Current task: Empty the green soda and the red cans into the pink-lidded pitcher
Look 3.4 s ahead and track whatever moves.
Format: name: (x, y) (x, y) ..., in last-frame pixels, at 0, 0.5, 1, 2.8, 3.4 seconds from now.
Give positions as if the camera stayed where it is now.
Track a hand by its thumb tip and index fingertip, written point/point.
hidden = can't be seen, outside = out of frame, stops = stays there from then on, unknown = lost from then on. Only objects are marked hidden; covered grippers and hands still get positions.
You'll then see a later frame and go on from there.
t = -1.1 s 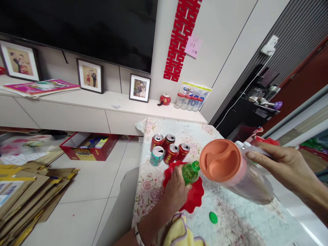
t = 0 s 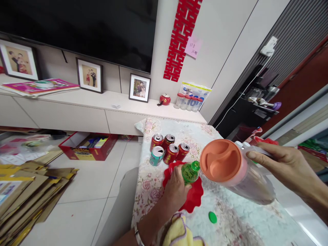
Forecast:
right hand: (245, 154)/(252, 162) (246, 153)/(259, 164) (246, 153)/(257, 164) (250, 151)/(250, 157) (248, 151)/(251, 158)

